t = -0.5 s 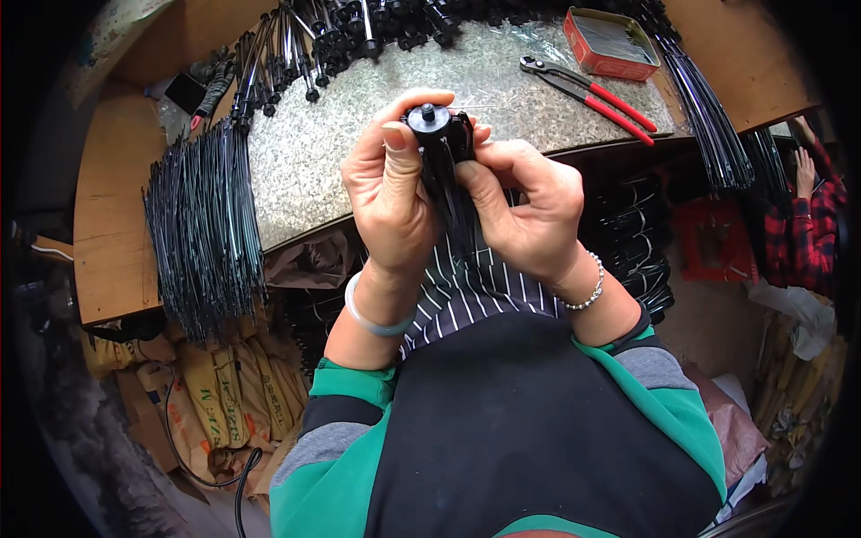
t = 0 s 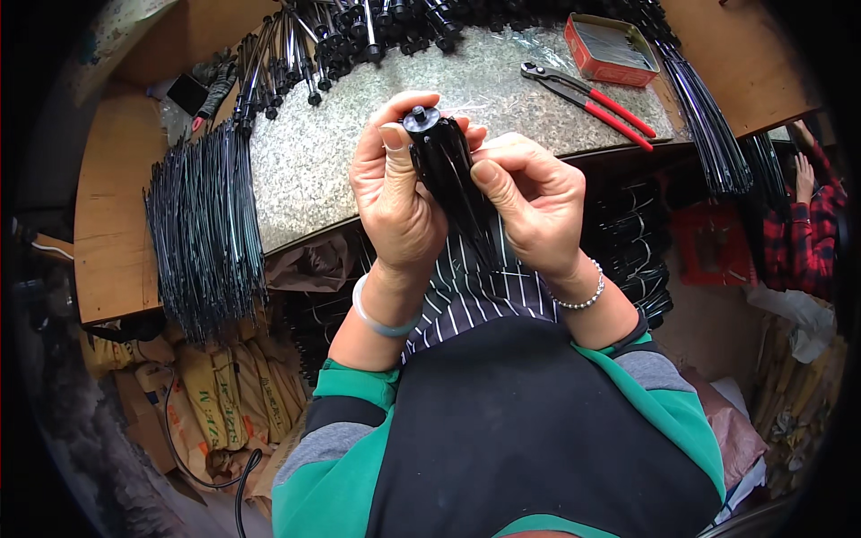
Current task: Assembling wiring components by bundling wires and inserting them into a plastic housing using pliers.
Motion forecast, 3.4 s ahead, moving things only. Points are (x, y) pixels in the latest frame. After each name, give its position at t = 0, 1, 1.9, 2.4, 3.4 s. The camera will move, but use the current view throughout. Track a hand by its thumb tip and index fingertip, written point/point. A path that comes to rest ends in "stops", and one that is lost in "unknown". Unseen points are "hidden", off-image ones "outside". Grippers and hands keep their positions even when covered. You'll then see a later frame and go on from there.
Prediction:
black rib bundle with round plastic hub and tie wire: (443, 164) (449, 167) (420, 196) (414, 189) (437, 190)
left hand: (375, 133)/(422, 95) (382, 128)/(436, 96) (471, 170)/(473, 143) (471, 168)/(482, 125) (488, 181)/(496, 135)
right hand: (471, 172)/(473, 166) (468, 157)/(464, 156) (467, 222)/(503, 151) (499, 199)/(518, 139) (489, 180)/(497, 162)

